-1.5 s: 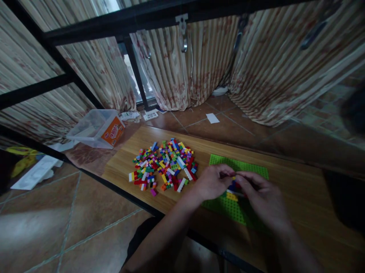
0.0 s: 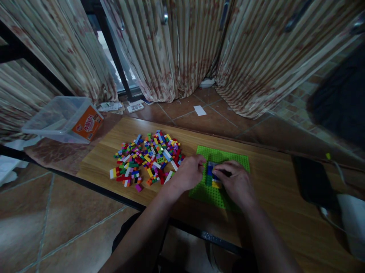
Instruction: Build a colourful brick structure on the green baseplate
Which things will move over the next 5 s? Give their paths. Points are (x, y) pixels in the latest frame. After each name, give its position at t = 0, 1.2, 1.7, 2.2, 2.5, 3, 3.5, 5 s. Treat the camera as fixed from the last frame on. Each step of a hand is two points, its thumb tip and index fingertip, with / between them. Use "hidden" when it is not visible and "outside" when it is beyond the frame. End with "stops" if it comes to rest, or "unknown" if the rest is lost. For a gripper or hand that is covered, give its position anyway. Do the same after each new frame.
left hand: (202, 167)/(207, 164) (203, 170)/(210, 169) (203, 170)/(210, 169) (204, 171)/(212, 169) (207, 170)/(213, 166) (205, 168)/(211, 161) (204, 169)/(210, 169) (208, 172)/(211, 172)

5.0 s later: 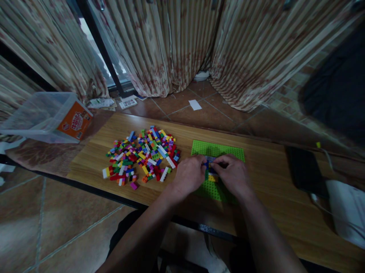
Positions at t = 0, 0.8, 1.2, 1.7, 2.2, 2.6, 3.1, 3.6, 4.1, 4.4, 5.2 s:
long white brick: (164, 174) (164, 174) (164, 174) (164, 174) (164, 174) (164, 174) (164, 174) (164, 175) (177, 160) (192, 159) (194, 156)
tiny lime green brick: hidden hidden hidden hidden hidden hidden (167, 172) (167, 172) (184, 153) (196, 155) hidden
left hand: (204, 166)/(207, 166) (203, 166)/(207, 165) (205, 166)/(210, 165) (204, 166)/(211, 165) (193, 154)/(200, 152) (158, 127)/(160, 125) (110, 121)/(113, 123) (120, 124)/(122, 124) (184, 153)/(184, 159) (198, 162)/(197, 165) (198, 159)/(198, 161)
right hand: (213, 163)/(213, 165) (215, 160)/(214, 163) (213, 160)/(213, 164) (214, 162)/(213, 165) (229, 151)/(229, 156) (227, 153)/(228, 157) (188, 177)/(188, 180) (168, 174)/(167, 170) (184, 159)/(183, 155) (198, 156)/(199, 154) (214, 166)/(211, 165)

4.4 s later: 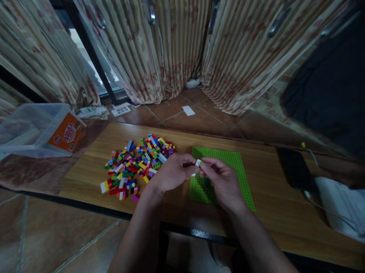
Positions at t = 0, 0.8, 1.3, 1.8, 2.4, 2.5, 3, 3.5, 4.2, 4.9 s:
long white brick: (196, 167) (197, 163) (195, 161) (194, 159) stops
left hand: (202, 169)/(201, 172) (201, 166)/(201, 169) (197, 164)/(200, 166) (195, 163)/(198, 165) stops
right hand: (201, 164)/(201, 162) (216, 172)/(213, 171) (213, 174)/(209, 175) (212, 174)/(209, 176) (213, 176)/(211, 174) (213, 177)/(211, 174) (213, 176)/(211, 176) (213, 174)/(210, 175) (216, 173)/(215, 173) (213, 173)/(213, 175)

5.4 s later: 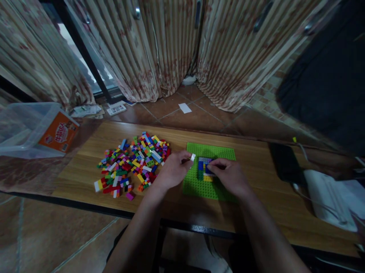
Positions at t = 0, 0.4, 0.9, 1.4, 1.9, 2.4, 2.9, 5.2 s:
long white brick: (192, 159) (200, 162) (209, 167) (233, 160) (234, 160) (234, 160) (235, 161) hidden
left hand: (192, 163)/(196, 162) (200, 168)/(205, 163) (211, 169)/(214, 166) (205, 166)/(199, 155) (206, 167)/(200, 155) (203, 164)/(204, 159) (216, 186)/(214, 171) (190, 146)/(198, 137)
right hand: (209, 166)/(208, 168) (218, 156)/(215, 160) (211, 160)/(208, 161) (234, 152)/(233, 154) (236, 151)/(235, 155) stops

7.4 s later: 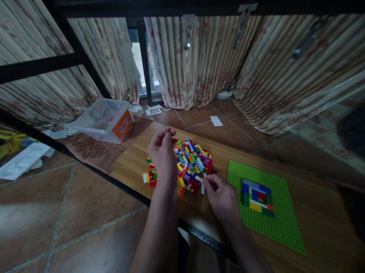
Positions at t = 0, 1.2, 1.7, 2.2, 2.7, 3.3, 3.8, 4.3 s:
lime green brick: (199, 179) (275, 196) (274, 195) (267, 196) (262, 197) (263, 199) (271, 204) hidden
left hand: (171, 133)/(172, 131) (253, 178)/(257, 176) (270, 201)/(275, 200) (252, 185)/(256, 183) (253, 190)/(254, 184) (257, 192)/(254, 183) (256, 190)/(253, 182) (256, 192)/(249, 175)
right hand: (204, 179)/(202, 179) (281, 193)/(274, 191) (284, 196)/(273, 191) (274, 201)/(268, 195) (268, 201)/(263, 197) (269, 200)/(260, 198) (276, 199)/(270, 198) (271, 199)/(268, 201)

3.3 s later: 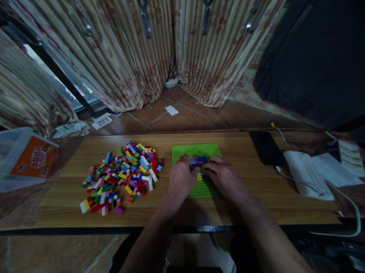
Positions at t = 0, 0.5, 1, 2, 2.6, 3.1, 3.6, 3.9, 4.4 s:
left hand: (195, 167)/(194, 160) (194, 166)/(193, 159) (195, 168)/(188, 155) (195, 168)/(187, 155) (183, 162)/(184, 155) (179, 154)/(181, 148) (182, 158)/(186, 151) (187, 161)/(191, 154) (191, 164)/(196, 163)
right hand: (204, 170)/(199, 171) (209, 166)/(207, 167) (207, 168)/(206, 170) (206, 169)/(204, 169) (205, 160)/(204, 163) (190, 165)/(194, 151) (191, 173)/(189, 159) (191, 177)/(189, 160) (194, 173)/(190, 157)

